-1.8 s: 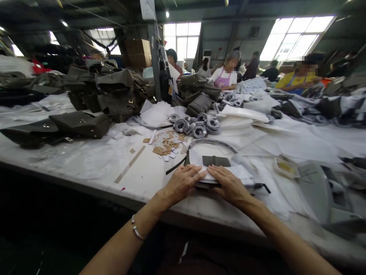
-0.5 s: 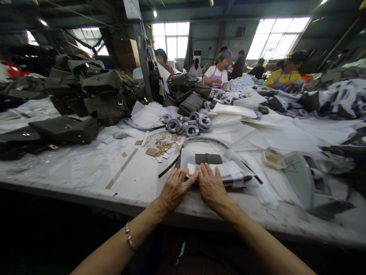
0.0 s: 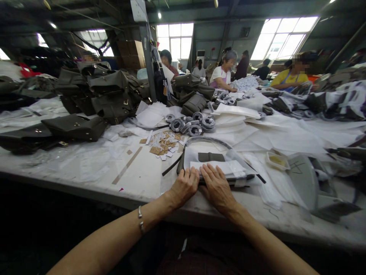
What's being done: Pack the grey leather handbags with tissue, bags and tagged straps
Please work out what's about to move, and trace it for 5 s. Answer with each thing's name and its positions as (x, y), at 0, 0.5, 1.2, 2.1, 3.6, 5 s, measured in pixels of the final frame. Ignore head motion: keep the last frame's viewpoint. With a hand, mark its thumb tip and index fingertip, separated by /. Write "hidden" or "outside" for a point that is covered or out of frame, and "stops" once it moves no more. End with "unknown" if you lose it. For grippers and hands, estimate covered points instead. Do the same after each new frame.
left hand: (193, 180)/(197, 171) (192, 174)/(196, 166) (192, 176)/(194, 168) (187, 176)/(195, 170) stops
right hand: (203, 182)/(200, 170) (202, 174)/(197, 165) (212, 179)/(203, 169) (277, 163)/(275, 160) (305, 207)/(302, 210) (360, 236)/(334, 227)

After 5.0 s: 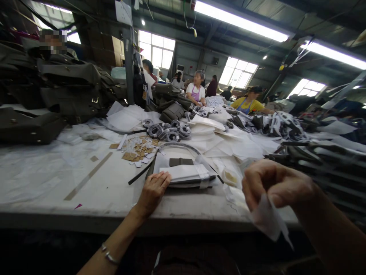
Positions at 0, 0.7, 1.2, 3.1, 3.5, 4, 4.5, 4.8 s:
grey handbag wrapped in tissue: (182, 169) (182, 169) (182, 169) (177, 163) (182, 167) stops
clear plastic strip: (269, 218) (173, 176) (174, 176) (160, 178) (174, 179) (171, 179) (168, 177) (169, 176)
left hand: (163, 184)/(170, 177) (163, 185)/(169, 176) (161, 182)/(169, 173) (157, 179)/(157, 168) (164, 183)/(172, 174) stops
right hand: (273, 202)/(263, 201) (178, 150)/(179, 149) (176, 148)/(171, 146) unknown

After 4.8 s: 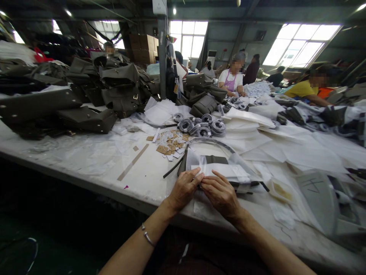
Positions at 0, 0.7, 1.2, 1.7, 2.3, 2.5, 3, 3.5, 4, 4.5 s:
right hand: (205, 189)/(200, 190) (206, 182)/(205, 187) (207, 207)/(201, 208) (202, 209)/(198, 212) (211, 218)/(206, 217) (203, 209)/(200, 212) (208, 199)/(203, 195) (214, 203)/(209, 208) (205, 181)/(206, 185) (202, 180)/(205, 184)

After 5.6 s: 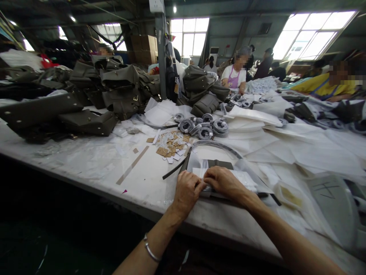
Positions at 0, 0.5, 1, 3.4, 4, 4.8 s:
left hand: (204, 183)/(200, 187) (204, 186)/(205, 186) (214, 205)/(211, 185) (213, 205)/(213, 182) stops

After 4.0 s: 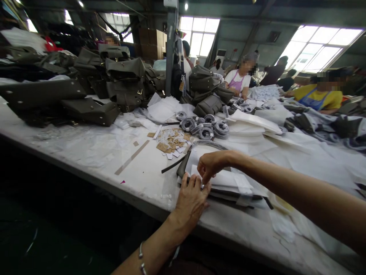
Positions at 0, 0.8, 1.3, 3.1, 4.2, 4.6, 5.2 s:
clear plastic strip: (198, 178) (198, 176) (198, 175) (199, 194) stops
left hand: (208, 205)/(210, 180) (207, 205)/(210, 180) (206, 203)/(209, 181) (189, 151)/(190, 152) unknown
right hand: (206, 188)/(208, 182) (202, 180)/(201, 176) (202, 174)/(203, 163) (198, 183)/(196, 169) (198, 183)/(196, 170) (197, 182)/(196, 169) (205, 175)/(202, 171)

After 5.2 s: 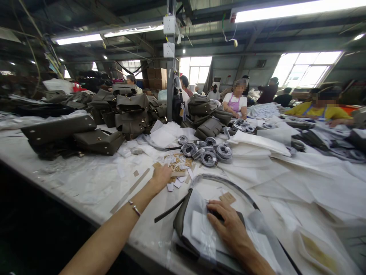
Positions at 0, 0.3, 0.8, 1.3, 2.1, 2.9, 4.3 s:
brown hang tag: (228, 199) (228, 199) (228, 199) (239, 203) hidden hidden hidden
narrow paper strip: hidden (154, 163) (236, 211) (228, 212) (230, 218) (232, 216) (223, 186)
coiled grey strap: (209, 159) (209, 159) (209, 159) (209, 159) (209, 159) (216, 175) (217, 184)
left hand: (170, 175)/(169, 174) (151, 165)/(154, 166) (219, 196)/(224, 196) (234, 211)/(233, 201) (200, 153)/(203, 152) (215, 170)/(215, 165) (216, 177)/(216, 174)
right hand: (210, 213)/(207, 207) (211, 212)/(208, 204) (224, 204)/(223, 204) (222, 212)/(220, 214) (220, 216)/(217, 216) (222, 210)/(217, 206) (224, 183)/(221, 185)

